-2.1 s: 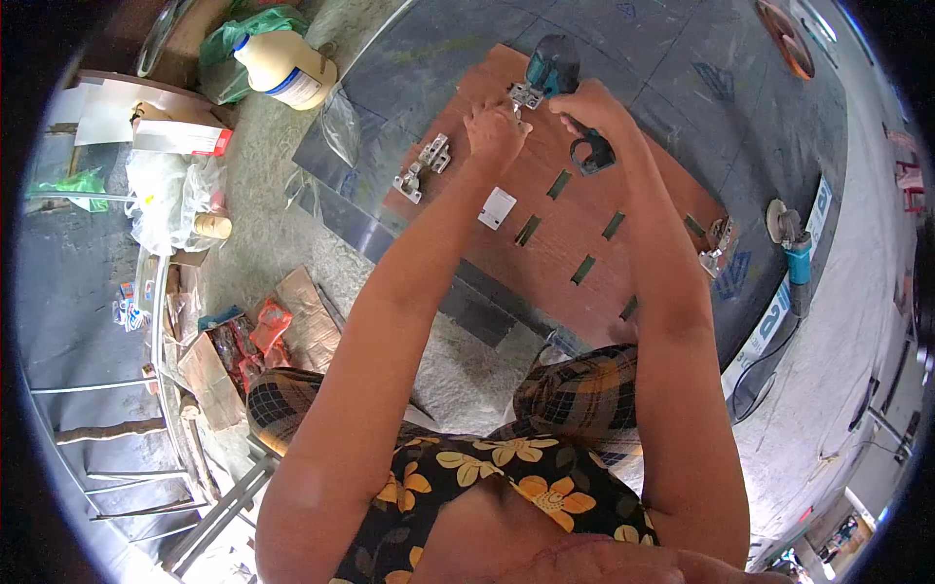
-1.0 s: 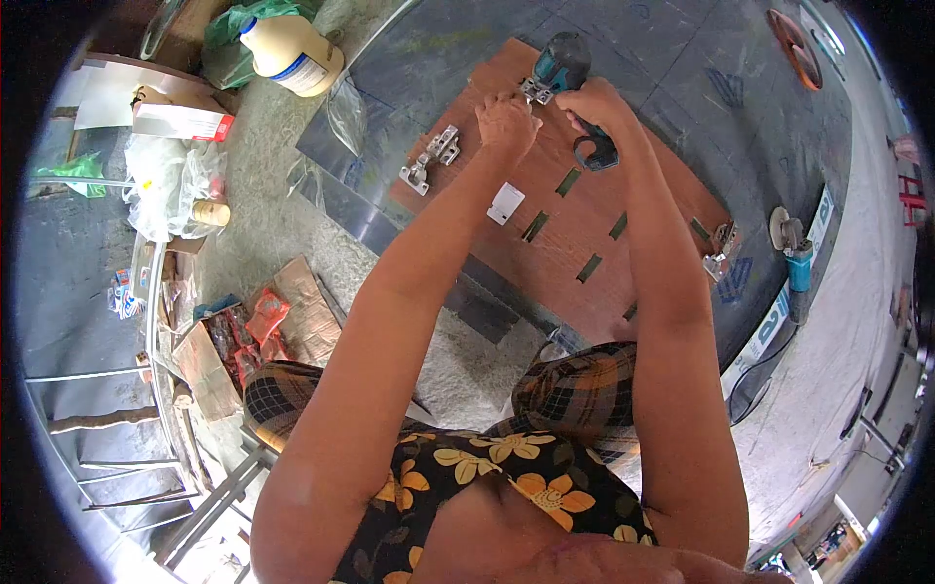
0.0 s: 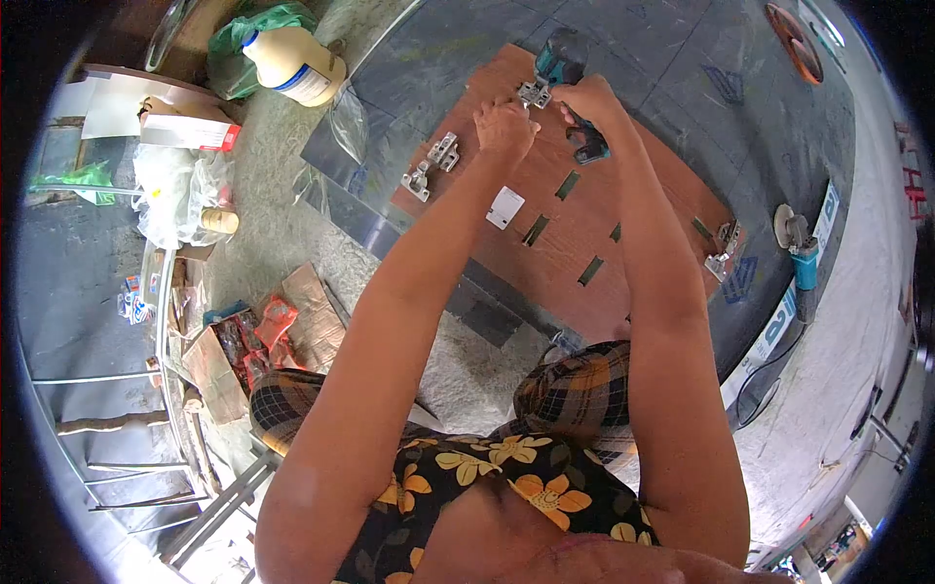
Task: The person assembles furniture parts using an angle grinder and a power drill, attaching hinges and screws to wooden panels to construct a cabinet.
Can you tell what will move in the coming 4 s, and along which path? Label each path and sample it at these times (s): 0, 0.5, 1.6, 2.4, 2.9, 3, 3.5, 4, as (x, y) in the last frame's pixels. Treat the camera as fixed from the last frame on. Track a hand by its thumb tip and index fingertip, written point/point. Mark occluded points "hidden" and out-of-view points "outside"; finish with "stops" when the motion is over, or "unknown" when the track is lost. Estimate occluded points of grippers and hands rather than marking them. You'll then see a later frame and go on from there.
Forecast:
teal and black cordless drill: (564, 67) (565, 67) (460, 180) (432, 202) (445, 200) (438, 208) (382, 301) (465, 296)
left hand: (537, 126)/(516, 109) (536, 131)/(512, 105) (383, 227)/(368, 221) (410, 236)/(400, 227) (404, 236)/(395, 227) (396, 233)/(385, 224) (248, 260)/(259, 264) (310, 272)/(321, 264)
right hand: (552, 92)/(564, 108) (552, 92)/(564, 108) (474, 219)/(504, 224) (437, 233)/(458, 242) (450, 232)/(466, 240) (444, 241)/(464, 250) (354, 364)/(352, 330) (426, 329)/(433, 337)

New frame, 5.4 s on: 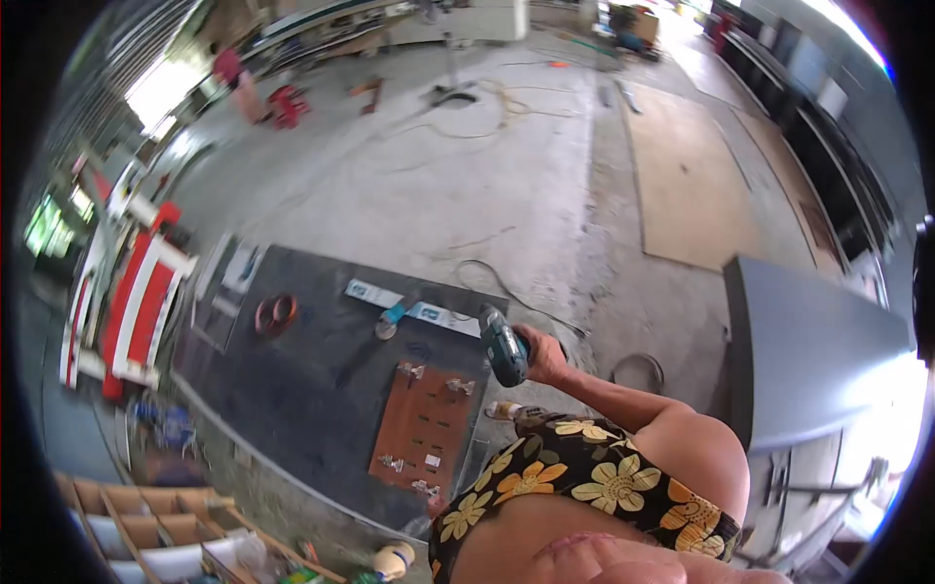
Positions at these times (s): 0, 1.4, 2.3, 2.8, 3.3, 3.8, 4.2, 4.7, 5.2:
teal and black cordless drill: (505, 349) (725, 376) (688, 306) (701, 287) (716, 284) (716, 284) (707, 285) (704, 300) (690, 380)
left hand: (441, 489)/(439, 487) (533, 312)/(532, 311) (504, 288)/(502, 289) (558, 258)/(557, 261) (599, 271)/(598, 272) (570, 278)/(568, 279) (568, 271)/(566, 272) (545, 267)/(542, 269) (575, 237)/(575, 237)
right hand: (510, 364)/(513, 328) (716, 377)/(729, 376) (680, 308)/(696, 307) (703, 293)/(715, 288) (715, 293)/(728, 287) (717, 292)/(727, 285) (708, 294)/(720, 286) (703, 310)/(714, 308) (687, 388)/(704, 389)

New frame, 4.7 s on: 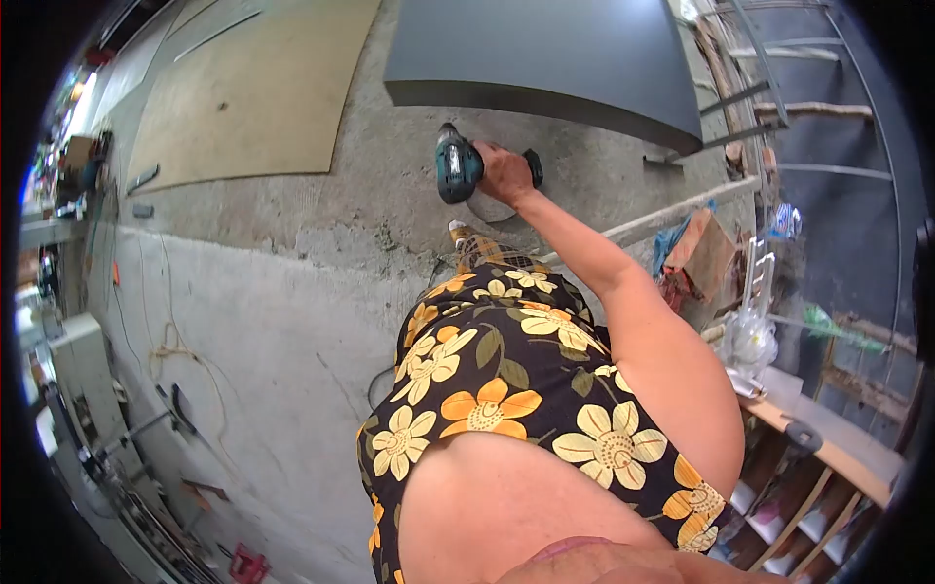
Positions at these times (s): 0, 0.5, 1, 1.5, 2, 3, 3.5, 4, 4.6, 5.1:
teal and black cordless drill: (459, 165) (603, 235) (650, 196) (652, 177) (655, 175) (677, 203) (677, 193) (632, 301) (488, 270) (329, 137)
left hand: (394, 376)/(394, 376) (352, 355)/(349, 351) (465, 362)/(465, 357) (585, 342)/(582, 337) (576, 354)/(573, 350) (585, 348)/(581, 345) (584, 347)/(580, 344) (514, 353)/(511, 348) (408, 422)/(405, 418) (309, 313)/(308, 313)
right hand: (477, 170)/(475, 147) (613, 241)/(624, 216) (662, 205)/(668, 179) (667, 181)/(665, 155) (669, 181)/(669, 156) (691, 207)/(690, 182) (698, 192)/(693, 181) (649, 299)/(633, 277) (502, 297)/(499, 253) (337, 161)/(335, 134)

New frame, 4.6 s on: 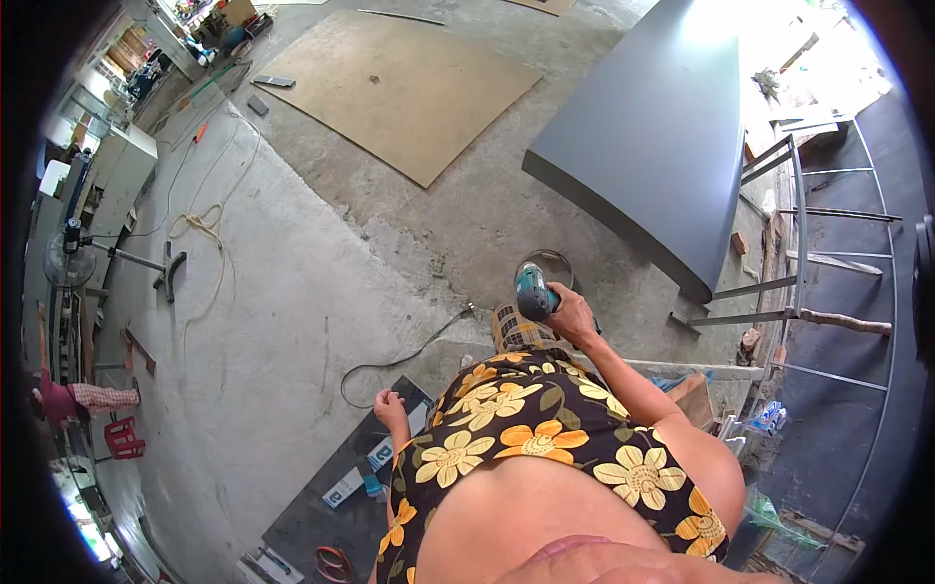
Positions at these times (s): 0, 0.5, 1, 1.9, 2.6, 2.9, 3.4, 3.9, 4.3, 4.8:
teal and black cordless drill: (536, 292) (483, 158) (480, 73) (552, 13) outside outside outside outside outside outside
left hand: (391, 392)/(389, 388) (370, 267)/(368, 267) (346, 242)/(343, 248) (426, 89)/(423, 92) outside outside outside outside outside outside
right hand: (536, 312)/(547, 286) (480, 176)/(486, 159) (469, 83)/(478, 78) (542, 15)/(550, 15) outside outside outside outside outside outside

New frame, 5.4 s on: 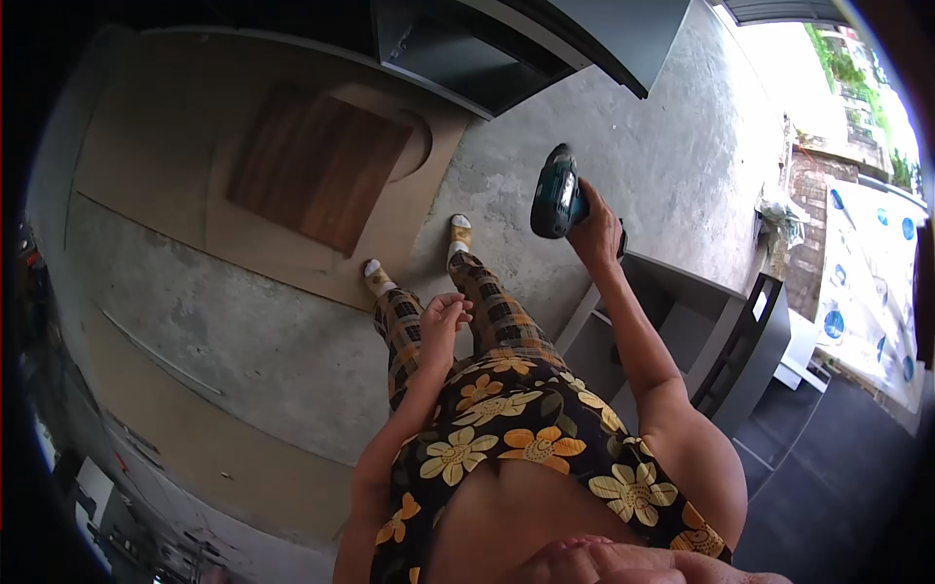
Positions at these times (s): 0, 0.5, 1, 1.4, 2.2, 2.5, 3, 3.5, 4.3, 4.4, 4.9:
teal and black cordless drill: (558, 196) (581, 142) (578, 112) (567, 120) (435, 59) (349, 16) (372, 5) (344, 18) (289, 2) (320, 8) (372, 3)
left hand: (458, 302)/(463, 300) (543, 260)/(544, 256) (536, 247)/(538, 245) (538, 243)/(540, 240) (484, 234)/(488, 232) (439, 230)/(443, 230) (385, 236)/(391, 235) (319, 194)/(325, 195) (264, 128)/(270, 127) (262, 123)/(268, 123) (266, 109)/(272, 111)
right hand: (568, 214)/(581, 181) (590, 156)/(599, 134) (587, 124)/(596, 108) (580, 131)/(584, 108) (443, 64)/(447, 33) outside (374, 18)/outside (347, 23)/outside (294, 11)/outside (325, 15)/outside (379, 7)/outside

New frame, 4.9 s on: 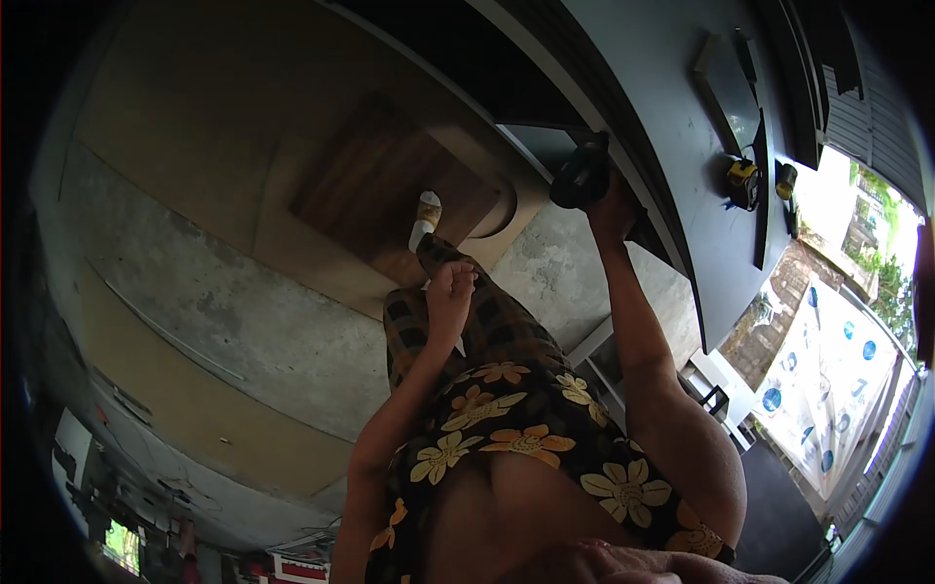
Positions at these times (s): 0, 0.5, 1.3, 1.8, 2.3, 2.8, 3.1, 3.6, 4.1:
teal and black cordless drill: (583, 174) (570, 180) (284, 14) outside outside outside outside hidden hidden
left hand: (469, 271)/(470, 269) (462, 275)/(463, 268) (292, 168)/(296, 165) (228, 140)/(233, 137) (214, 136)/(218, 132) (172, 113)/(178, 108) (151, 84)/(158, 82) (141, 28)/(146, 28) unknown
right hand: (587, 183)/(608, 160) (575, 185)/(592, 164) (296, 30)/outside outside outside (199, 3)/outside outside unknown

